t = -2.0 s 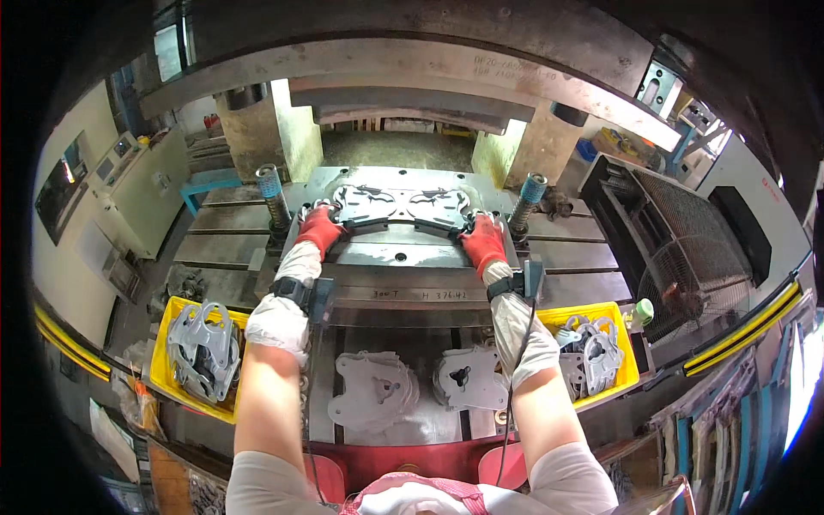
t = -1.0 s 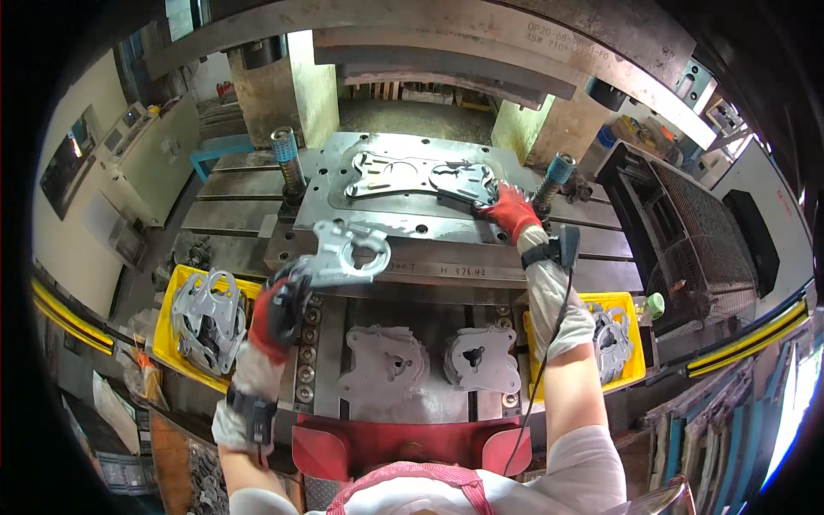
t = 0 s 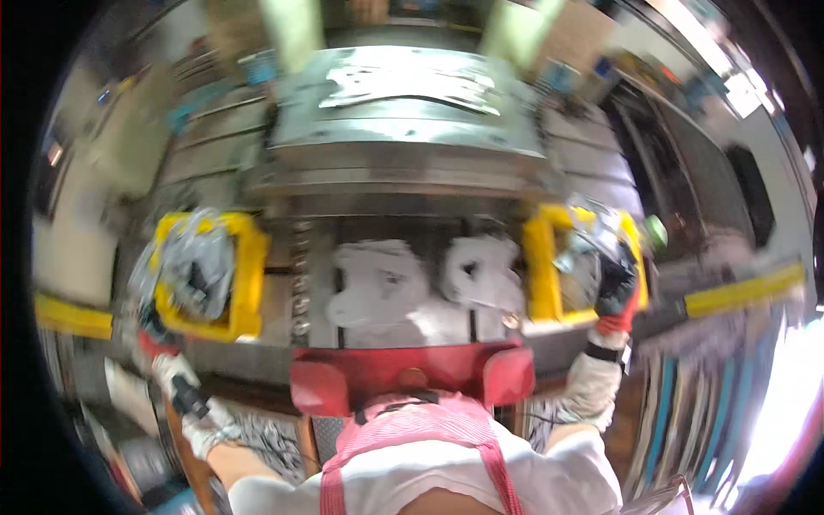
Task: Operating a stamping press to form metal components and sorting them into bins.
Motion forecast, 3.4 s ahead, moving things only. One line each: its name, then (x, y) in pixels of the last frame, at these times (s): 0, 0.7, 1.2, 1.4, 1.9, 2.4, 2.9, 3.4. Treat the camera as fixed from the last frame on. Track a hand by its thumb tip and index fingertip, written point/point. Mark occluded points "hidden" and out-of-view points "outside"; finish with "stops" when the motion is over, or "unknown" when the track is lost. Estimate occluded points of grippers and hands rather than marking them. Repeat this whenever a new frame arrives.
stamped metal bracket with ring: (595, 232) (602, 258) stops
grey metal plate with cutout: (377, 283) (377, 283) (373, 279) (369, 283) (368, 283) (371, 288) (348, 145) (383, 79)
grey metal plate with cutout: (483, 272) (483, 272) (488, 273) (500, 285) (490, 285) (493, 288) (521, 170) (461, 75)
left hand: (149, 320)/(157, 298) (306, 323)/(270, 287) (334, 317)/(331, 273) (343, 324)/(327, 275) (345, 331)/(328, 279) (353, 335)/(330, 287) (324, 196)/(303, 146) (366, 108)/(344, 83)
right hand: (623, 264)/(623, 247) (570, 295)/(595, 280) (508, 303)/(528, 276) (512, 315)/(535, 287) (495, 331)/(520, 300) (496, 335)/(518, 304) (532, 225)/(554, 191) (477, 110)/(493, 93)

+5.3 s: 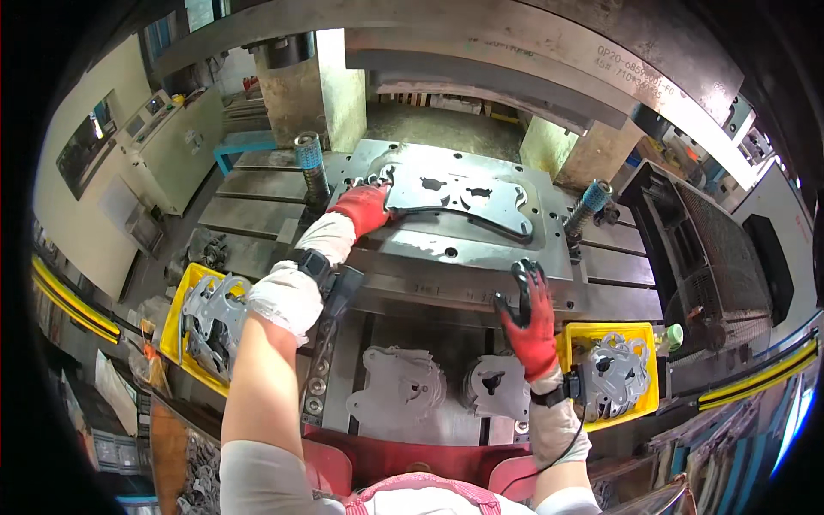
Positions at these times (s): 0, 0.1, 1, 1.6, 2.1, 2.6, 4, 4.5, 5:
left hand: (391, 210)/(388, 180) (391, 211)/(387, 181) (286, 450)/(283, 442) (303, 444)/(307, 437) (303, 445)/(307, 440) (305, 442)/(309, 437) (297, 397)/(258, 367) (385, 214)/(373, 187) (382, 213)/(369, 184)
right hand: (504, 304)/(535, 267) (504, 325)/(532, 286) (526, 464)/(524, 459) (517, 467)/(519, 461) (513, 468)/(515, 461) unknown

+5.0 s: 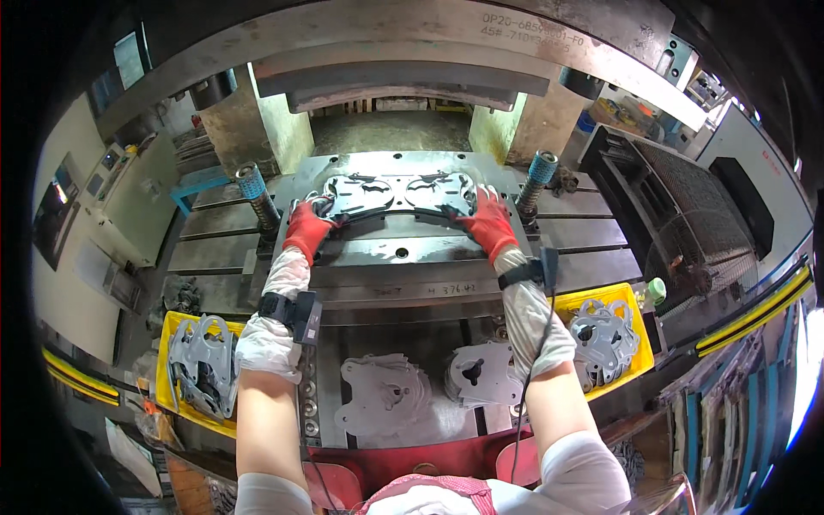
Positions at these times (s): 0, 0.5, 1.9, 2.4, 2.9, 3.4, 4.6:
grey metal plate with cutout: (439, 193) (447, 194) (471, 178) (564, 327) (553, 347) (545, 347) (605, 332)
right hand: (456, 213)/(476, 186) (470, 219)/(481, 200) (510, 204)/(499, 200) (593, 357)/(588, 348) (582, 381)/(579, 375) (579, 383)/(575, 374) (631, 362)/(632, 351)

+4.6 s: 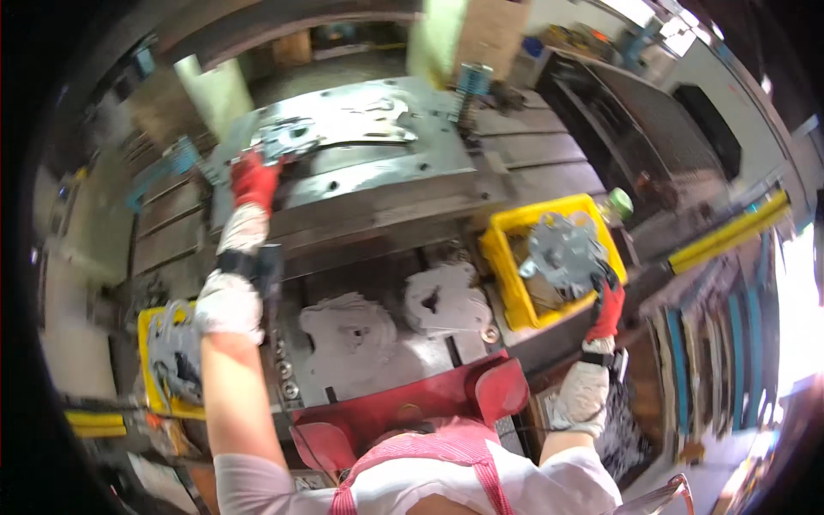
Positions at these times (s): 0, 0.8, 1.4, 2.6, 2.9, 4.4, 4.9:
grey metal plate with cutout: (288, 136) (294, 141) (285, 144) (171, 368) (159, 353) stops
grey metal plate with cutout: (348, 337) (348, 337) (348, 337) (348, 337) (348, 337) (332, 363) (347, 350)
grey metal plate with cutout: (445, 300) (445, 300) (445, 300) (445, 300) (445, 300) (458, 317) (456, 326)
left hand: (276, 164)/(250, 153) (271, 170)/(253, 159) (272, 177)/(263, 159) (173, 398)/(169, 391) (150, 404)/(138, 405) (328, 387)/(300, 352) (358, 398)/(322, 371)
right hand: (599, 277)/(599, 266) (398, 190)/(401, 160) (311, 148)/(308, 145) (489, 343)/(486, 324) (494, 356)/(498, 333) (472, 352)/(496, 322) (470, 358)/(488, 325)

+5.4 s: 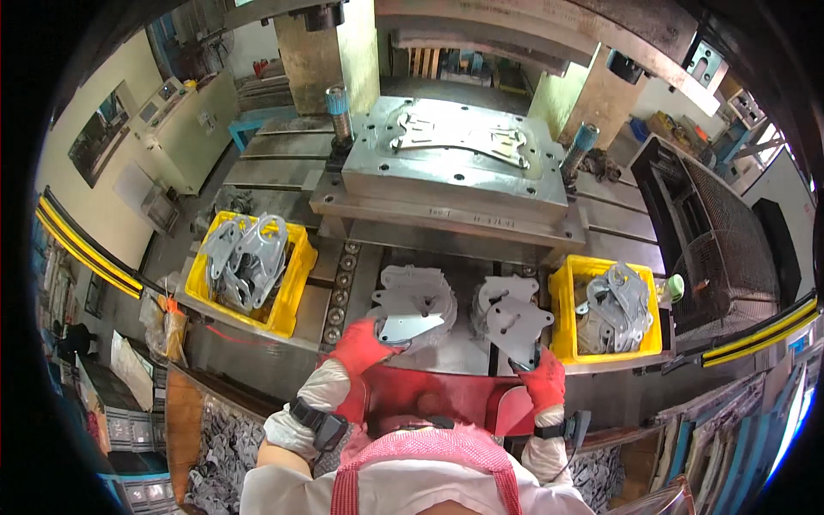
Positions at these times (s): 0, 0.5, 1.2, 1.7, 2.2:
grey metal plate with cutout: (411, 327) (408, 123) (426, 126) (429, 128) (435, 133)
grey metal plate with cutout: (518, 326) (528, 159) (494, 133) (497, 139) (499, 142)
left hand: (401, 347)/(390, 319) (398, 157)/(385, 131) (413, 150)/(397, 129) stops
right hand: (515, 367)/(536, 345) (542, 205)/(555, 181) (510, 165)/(523, 148) (515, 167)/(527, 149) (510, 233)/(529, 197)

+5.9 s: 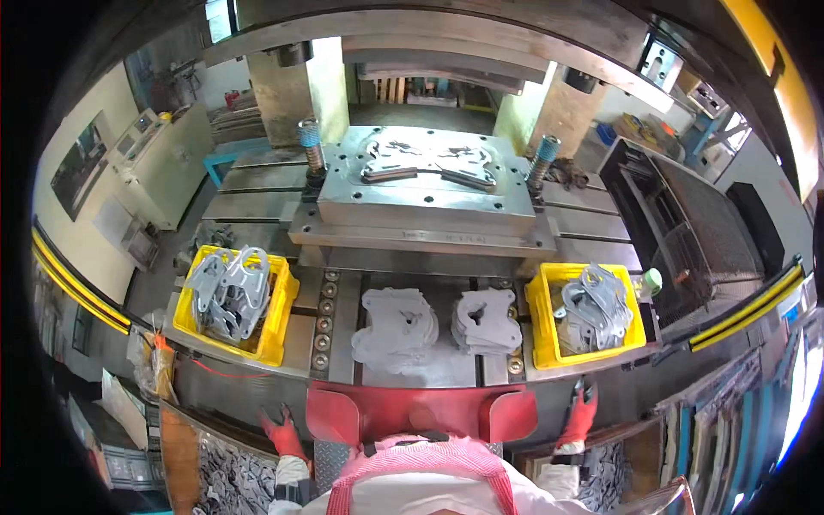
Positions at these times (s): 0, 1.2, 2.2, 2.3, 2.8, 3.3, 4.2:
grey metal plate with cutout: (395, 157) (379, 150) (264, 318) (249, 320) (208, 281) (215, 279) (215, 279)
grey metal plate with cutout: (462, 161) (473, 156) (600, 295) (597, 292) (592, 296) stops
left hand: (284, 410)/(263, 406) (330, 185)/(329, 176) (243, 345)/(245, 334) (231, 354)/(231, 344) (195, 298)/(184, 294) (370, 367)/(364, 327) (361, 355)/(352, 313)
right hand: (579, 388)/(591, 381) (500, 165)/(495, 167) (614, 312)/(625, 308) (614, 314)/(627, 309) (600, 326)/(612, 320) (526, 353)/(539, 336) (519, 348)/(530, 330)

